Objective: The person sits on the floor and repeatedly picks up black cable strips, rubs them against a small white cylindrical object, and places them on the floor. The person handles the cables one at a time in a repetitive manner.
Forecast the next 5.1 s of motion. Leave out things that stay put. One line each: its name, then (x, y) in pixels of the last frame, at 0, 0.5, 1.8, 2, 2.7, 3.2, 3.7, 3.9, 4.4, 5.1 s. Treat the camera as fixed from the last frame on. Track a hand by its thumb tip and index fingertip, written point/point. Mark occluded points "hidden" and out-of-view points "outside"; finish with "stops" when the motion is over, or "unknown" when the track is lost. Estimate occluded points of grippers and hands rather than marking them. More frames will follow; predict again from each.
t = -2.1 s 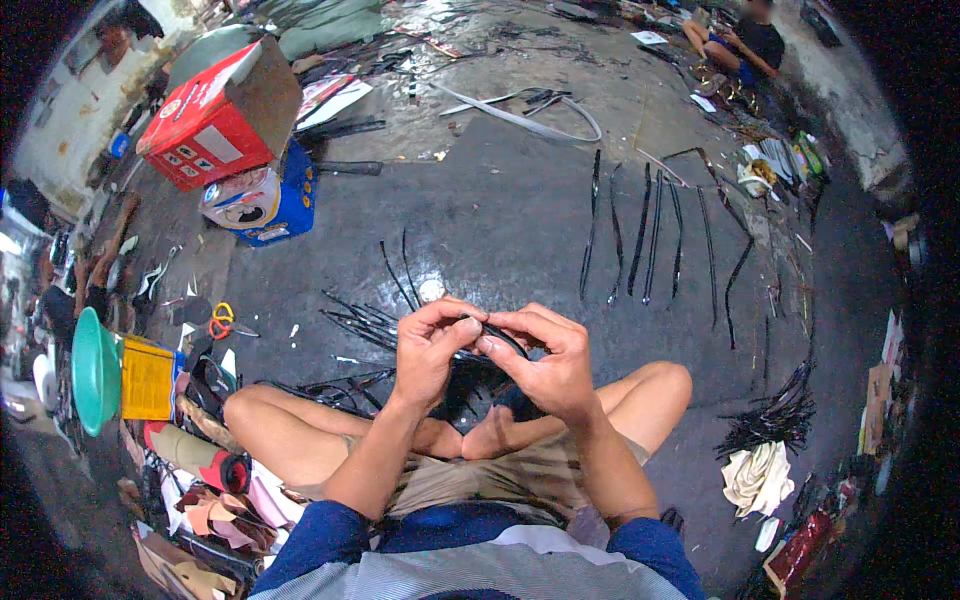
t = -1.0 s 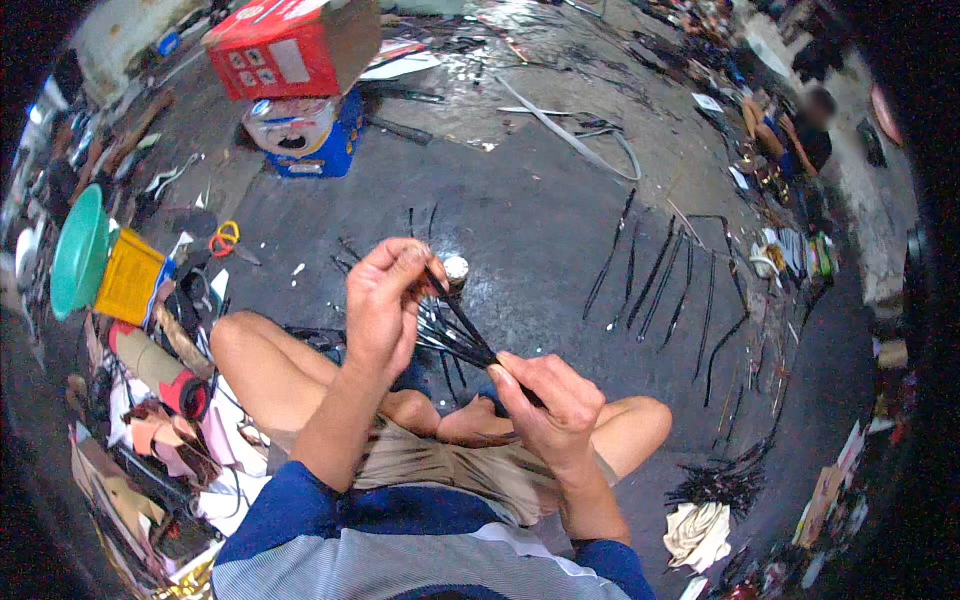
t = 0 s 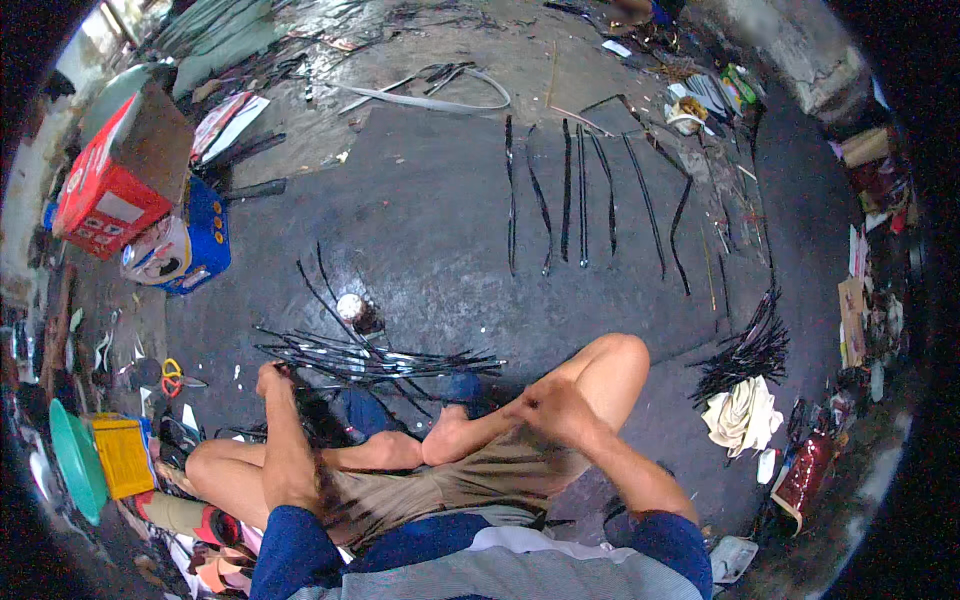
black cable strip: (511, 195) (516, 188) (385, 382) (378, 388) (353, 400) (319, 393) (379, 371) hidden hidden hidden
black cable strip: (542, 199) (542, 199) (542, 199) (542, 199) (542, 199) (542, 199) (542, 199) (542, 199) (540, 177) (455, 304)
left hand: (271, 362)/(273, 361) (318, 332)/(291, 306) (376, 347)/(377, 346) (370, 351)/(370, 350) (328, 350)/(334, 351) (214, 330)/(215, 326) (263, 347)/(268, 358) (264, 356)/(242, 370) (400, 360)/(392, 348) (384, 354)/(385, 348)
right hand: (512, 412)/(523, 408) (506, 267)/(519, 264) (386, 380)/(386, 355) (381, 378)/(380, 359) (380, 394)/(377, 383) (440, 420)/(439, 410) (508, 412)/(518, 405) (517, 303)/(526, 288) (525, 238)/(537, 241) (400, 373)/(388, 327)

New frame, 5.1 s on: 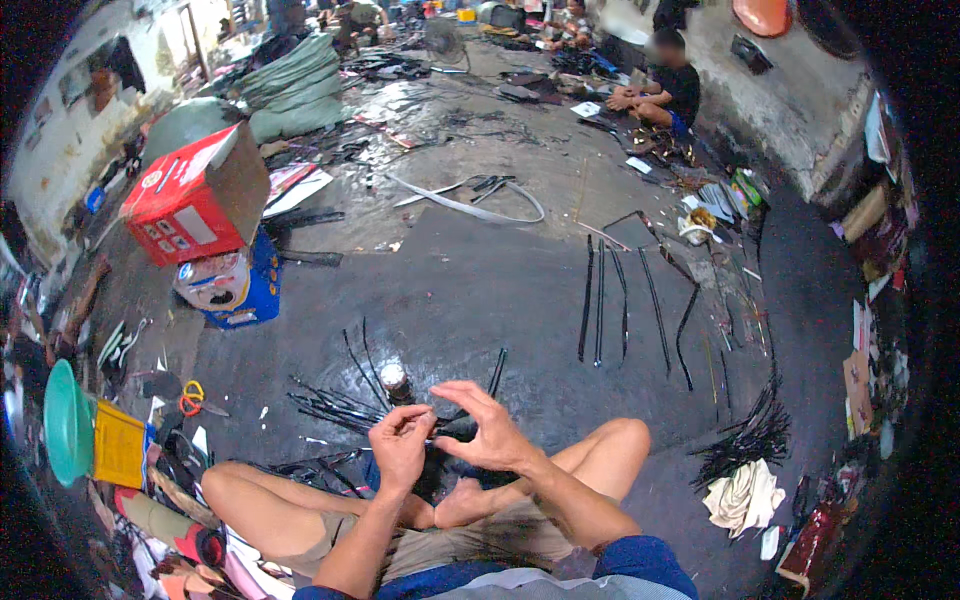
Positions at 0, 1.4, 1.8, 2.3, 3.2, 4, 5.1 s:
black cable strip: (494, 381) (360, 421) (399, 433) hidden hidden hidden hidden
black cable strip: (585, 300) (585, 300) (585, 300) (585, 300) (588, 288) (476, 379) (419, 440)
left hand: (428, 415)/(428, 409) (265, 358)/(269, 359) (290, 392)/(290, 401) (302, 407)/(269, 401) (459, 446)/(454, 432) (489, 414)/(484, 398) (397, 416)/(398, 411)
right hand: (440, 430)/(438, 390) (459, 469)/(461, 458) (514, 485)/(516, 479) (559, 371)/(573, 363) (583, 353)/(588, 342) (488, 412)/(489, 375) (420, 434)/(417, 425)

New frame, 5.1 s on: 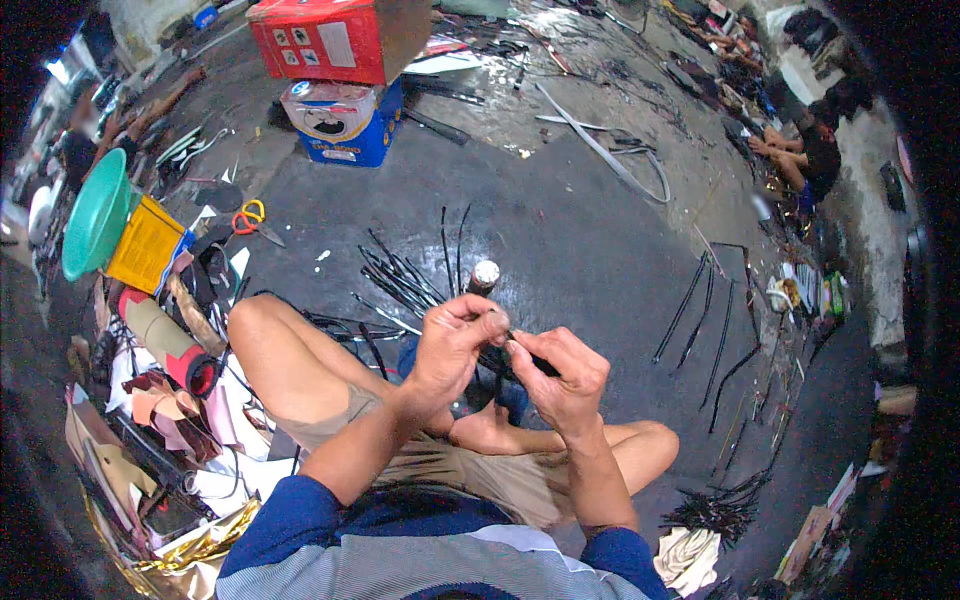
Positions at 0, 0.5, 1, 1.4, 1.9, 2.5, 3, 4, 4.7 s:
black cable strip: (528, 354) (472, 316) (442, 344) hidden hidden hidden hidden hidden hidden
black cable strip: (681, 306) (681, 306) (681, 306) (681, 306) (699, 289) (545, 357) (529, 345) (444, 336) hidden
left hand: (497, 317)/(499, 313) (347, 198)/(347, 203) (354, 258)/(347, 273) (359, 254)/(328, 242) (510, 339)/(516, 315) (529, 341)/(530, 334) (501, 327)/(505, 317) (350, 239)/(344, 250) (401, 273)/(395, 254)
right hand: (515, 346)/(519, 336) (541, 400)/(548, 391) (565, 430)/(570, 434) (650, 354)/(656, 359) (678, 321)/(686, 316) (535, 357)/(545, 341) (518, 338)/(526, 324) (552, 426)/(556, 420) (647, 368)/(660, 371)

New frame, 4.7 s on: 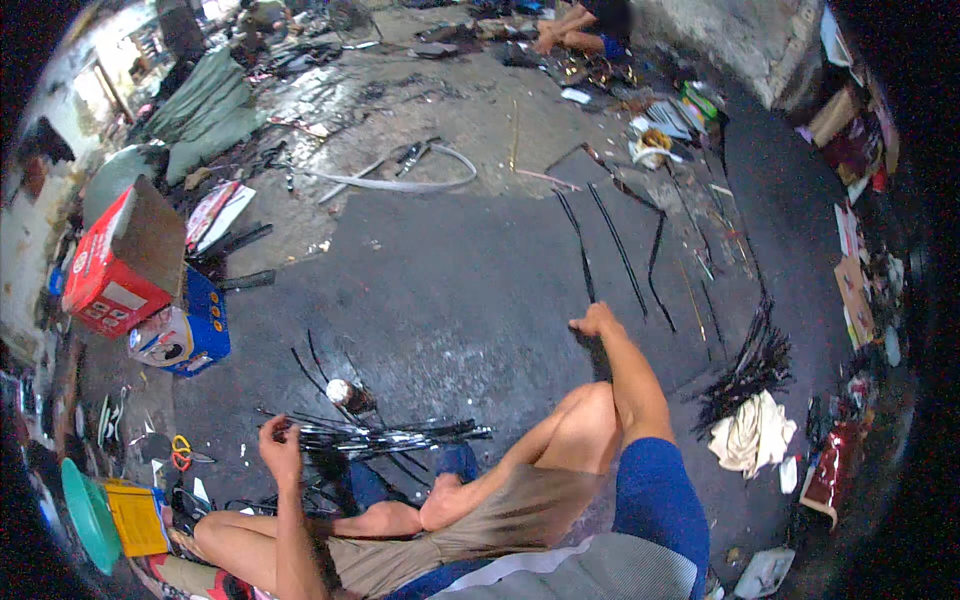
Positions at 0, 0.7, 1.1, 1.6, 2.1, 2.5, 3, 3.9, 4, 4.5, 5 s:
black cable strip: (581, 247) (451, 390) (394, 453) (370, 456) (309, 459) (366, 440) hidden hidden hidden hidden hidden
black cable strip: (621, 247) (621, 247) (621, 247) (621, 247) (621, 247) (621, 247) (621, 247) (544, 309) (513, 350) (423, 432) (406, 439)
left hand: (296, 428)/(282, 417) (421, 435)/(415, 427) (373, 442)/(365, 436) (351, 445)/(349, 435) (240, 425)/(245, 421) (247, 417)/(252, 428) (262, 433)/(267, 448) (471, 405)/(460, 383) (478, 406)/(467, 388) (404, 423)/(395, 412) (378, 434)/(370, 431)
right hand: (570, 325)/(587, 314) (433, 438)/(426, 418) (377, 465)/(374, 443) (357, 457)/(350, 444) (382, 478)/(378, 469) (467, 481)/(468, 472) (545, 396)/(554, 395) (518, 332)/(502, 352) (497, 363)/(475, 386) (414, 448)/(403, 419) (388, 455)/(385, 433)

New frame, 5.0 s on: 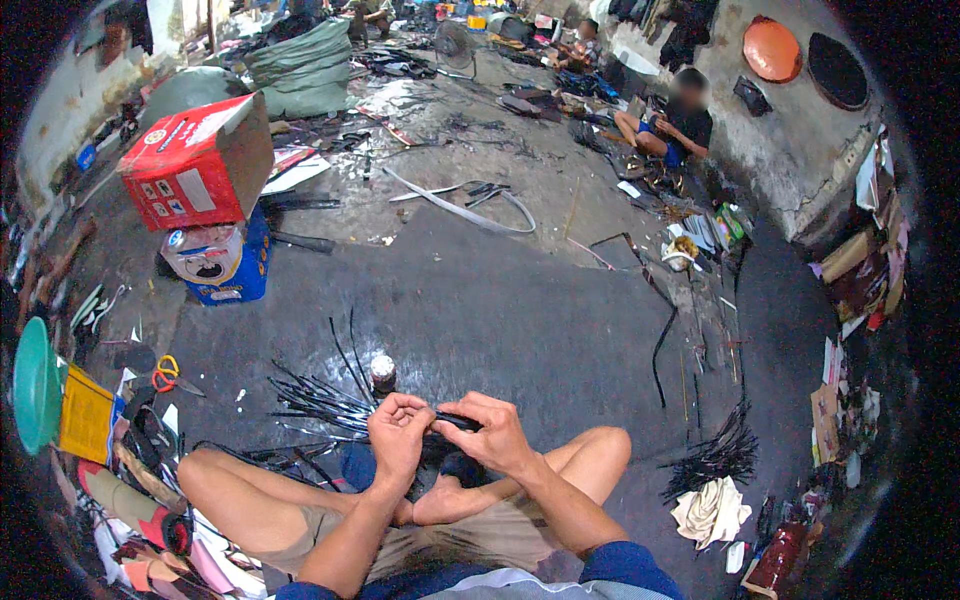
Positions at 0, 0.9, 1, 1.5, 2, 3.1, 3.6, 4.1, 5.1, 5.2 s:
black cable strip: (454, 420) (428, 411) (407, 406) (397, 434) (370, 444) hidden hidden hidden hidden hidden
black cable strip: (662, 340) (662, 340) (662, 340) (662, 340) (662, 340) (585, 361) (533, 387) (442, 421) (349, 413) (358, 417)
left hand: (429, 409)/(423, 405) (386, 379)/(387, 379) (339, 359)/(344, 361) (259, 352)/(260, 359) (280, 396)/(279, 408) (511, 412)/(509, 393) (455, 411)/(448, 405) (425, 408)/(421, 403) (249, 347)/(250, 348) (244, 345)/(246, 349)
right hand: (440, 427)/(445, 407) (457, 435)/(456, 427) (460, 441)/(457, 432) (511, 476)/(511, 468) (563, 443)/(564, 439) (555, 377)/(524, 386) (459, 431)/(463, 398) (431, 426)/(434, 406) (468, 458)/(470, 448) (486, 465)/(488, 456)

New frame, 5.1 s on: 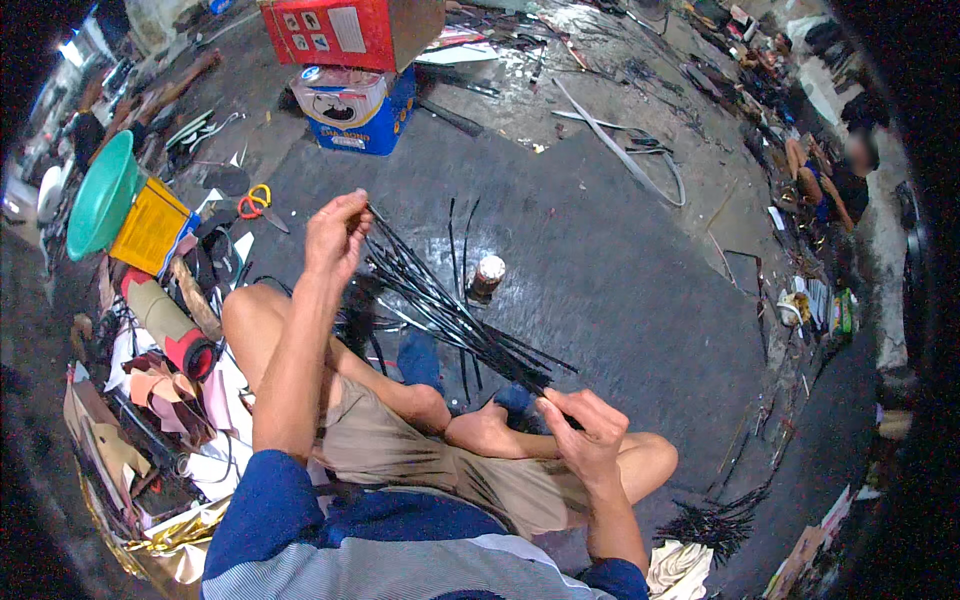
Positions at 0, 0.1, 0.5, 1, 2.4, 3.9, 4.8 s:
black cable strip: (458, 304) (461, 312) (476, 336) hidden hidden hidden hidden
bundle of black cable strips: (453, 318) (453, 318) (453, 318) (465, 320) (817, 511) hidden hidden
left hand: (362, 195)/(362, 196) (356, 192)/(356, 197) (374, 208)/(371, 215) (460, 328)/(458, 351) (492, 398)/(504, 372) (255, 336)/(225, 324) (333, 301)/(329, 295)
right hand: (543, 403)/(551, 394) (553, 419)/(560, 410) (566, 438)/(572, 439) (487, 367)/(523, 326) (801, 507)/(799, 515) (705, 410)/(668, 388) (501, 318)/(524, 275)

